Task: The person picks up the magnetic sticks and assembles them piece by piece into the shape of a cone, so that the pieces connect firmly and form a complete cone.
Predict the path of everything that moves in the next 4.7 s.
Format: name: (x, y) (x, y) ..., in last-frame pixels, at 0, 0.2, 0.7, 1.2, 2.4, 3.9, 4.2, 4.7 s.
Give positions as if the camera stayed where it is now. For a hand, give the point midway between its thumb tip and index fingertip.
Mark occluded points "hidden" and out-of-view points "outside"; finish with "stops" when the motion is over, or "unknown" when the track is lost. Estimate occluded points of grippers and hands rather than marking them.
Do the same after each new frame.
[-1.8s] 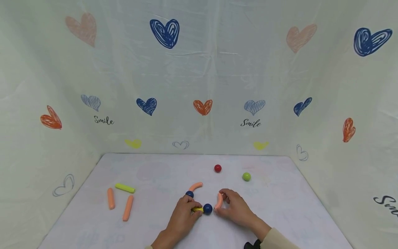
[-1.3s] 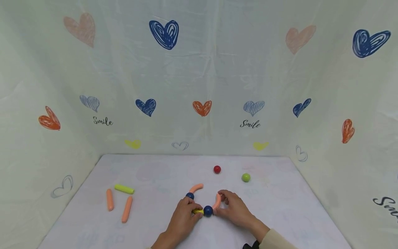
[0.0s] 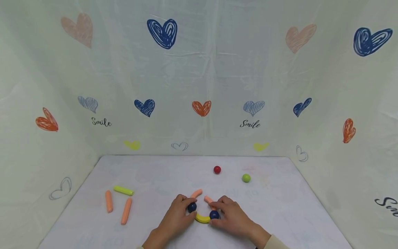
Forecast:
curved peach magnetic stick: (197, 194) (194, 196) (193, 198) (193, 198) (193, 198) (193, 199) (193, 199) (192, 202)
blue magnetic ball: (192, 207) (193, 211) (193, 213) stops
right hand: (207, 216) (208, 215) (209, 212) (207, 210) (213, 217) (214, 215) (219, 206) (248, 179)

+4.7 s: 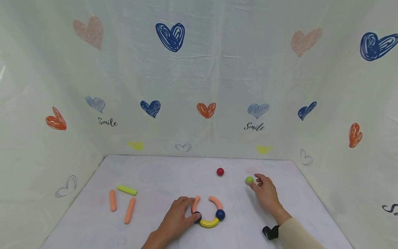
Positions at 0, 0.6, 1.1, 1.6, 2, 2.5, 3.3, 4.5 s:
curved yellow magnetic stick: (210, 224) (210, 224) (210, 224) (210, 224) (212, 226) (212, 227) (213, 227) (222, 220)
blue magnetic ball: (197, 216) (197, 217) (197, 217) (197, 218) (199, 219) (199, 220) (200, 221) (209, 221)
blue magnetic ball: (220, 214) (220, 214) (220, 214) (220, 214) (222, 218) (223, 218) (224, 216) (226, 204)
green magnetic ball: (249, 181) (249, 181) (219, 186) (207, 195) (207, 197) (208, 197) (208, 199) (204, 198)
left hand: (197, 210) (198, 212) (198, 213) (199, 223) (200, 226) (201, 225) (202, 226) (207, 228)
right hand: (251, 181) (249, 182) (217, 188) (204, 198) (204, 199) (205, 200) (216, 202) (225, 208)

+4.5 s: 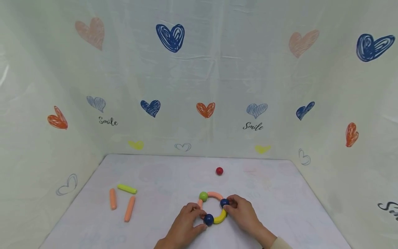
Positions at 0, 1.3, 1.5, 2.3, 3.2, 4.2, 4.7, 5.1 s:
straight lime green magnetic stick: (127, 189) (127, 189) (127, 189) (127, 188) (136, 176) (188, 180) (202, 186) (204, 187)
left hand: (206, 226) (167, 193) (142, 185) (123, 189) (130, 180) (186, 184) (201, 189) (201, 195)

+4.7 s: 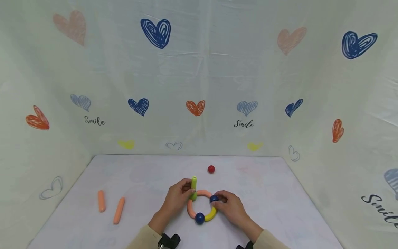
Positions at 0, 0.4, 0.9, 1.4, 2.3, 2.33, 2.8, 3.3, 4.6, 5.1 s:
curved peach magnetic stick: (190, 209) (190, 209) (190, 209) (191, 212) (190, 193) stops
curved yellow magnetic stick: (211, 214) (211, 214) (211, 214) (210, 215) (199, 214) stops
blue magnetic ball: (200, 218) (200, 218) (200, 218) (199, 218) (188, 205) stops
green magnetic ball: (193, 196) (192, 197) (193, 197) (193, 196) (199, 188) stops
straight lime green magnetic stick: (193, 185) (195, 186) (194, 185) (194, 184) (202, 178) stops
straight peach magnetic stick: (119, 210) (119, 210) (119, 210) (119, 210) (119, 210) (119, 210) (119, 210) (119, 210) (122, 206) (128, 207)
left hand: (192, 189) (193, 194) (193, 193) (192, 201) (187, 208) (186, 208) (187, 208) (186, 208) (119, 209) (123, 210)
right hand: (211, 202) (210, 202) (210, 202) (210, 202) (209, 209) stops

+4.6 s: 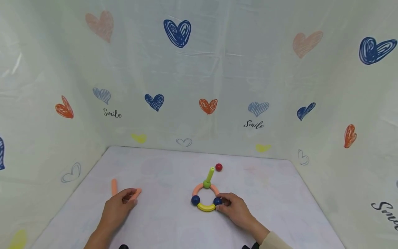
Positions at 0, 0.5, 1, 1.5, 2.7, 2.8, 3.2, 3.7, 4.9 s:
curved peach magnetic stick: (215, 190) (215, 190) (215, 190) (215, 190) (215, 190) (215, 190) (215, 190) (216, 190) (216, 200)
curved peach magnetic stick: (197, 189) (197, 189) (197, 189) (197, 189) (197, 189) (197, 189) (197, 189) (202, 185) (204, 184)
curved yellow magnetic stick: (206, 208) (206, 208) (206, 208) (206, 208) (206, 208) (206, 208) (206, 208) (206, 207) (199, 204)
blue magnetic ball: (195, 200) (195, 200) (195, 200) (195, 200) (197, 199) (197, 199) (197, 199) (196, 198) (194, 189)
blue magnetic ball: (218, 201) (218, 202) (218, 202) (218, 201) (217, 201) (217, 201) (218, 201) (217, 201) (206, 206)
green magnetic ball: (206, 184) (206, 184) (206, 184) (206, 184) (206, 184) (206, 184) (206, 184) (208, 184) (214, 188)
straight lime green magnetic stick: (210, 175) (210, 175) (210, 175) (210, 175) (210, 175) (210, 175) (210, 175) (212, 174) (218, 180)
straight peach magnetic stick: (135, 195) (140, 196) (155, 187) (181, 186) (196, 190) (196, 190) (197, 189) (196, 189) (195, 179)
left hand: (132, 198) (135, 199) (152, 189) (180, 188) (196, 200) (196, 200) (197, 199) (195, 198) (205, 209)
right hand: (214, 204) (214, 204) (214, 204) (214, 204) (214, 204) (214, 204) (215, 203) (214, 205) (213, 188)

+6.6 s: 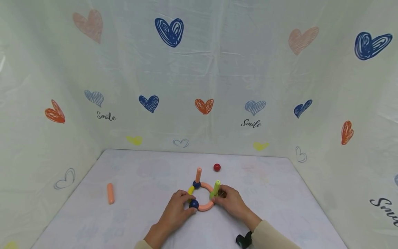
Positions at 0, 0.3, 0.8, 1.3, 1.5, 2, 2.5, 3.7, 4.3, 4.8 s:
straight peach magnetic stick: (111, 193) (111, 193) (111, 192) (110, 190) (114, 188) (121, 191) (137, 181) (194, 196) (190, 194) (190, 193)
left hand: (194, 208) (186, 203) (126, 185) (107, 190) (109, 191) (115, 192) (132, 185) (194, 204) (190, 202) (190, 202)

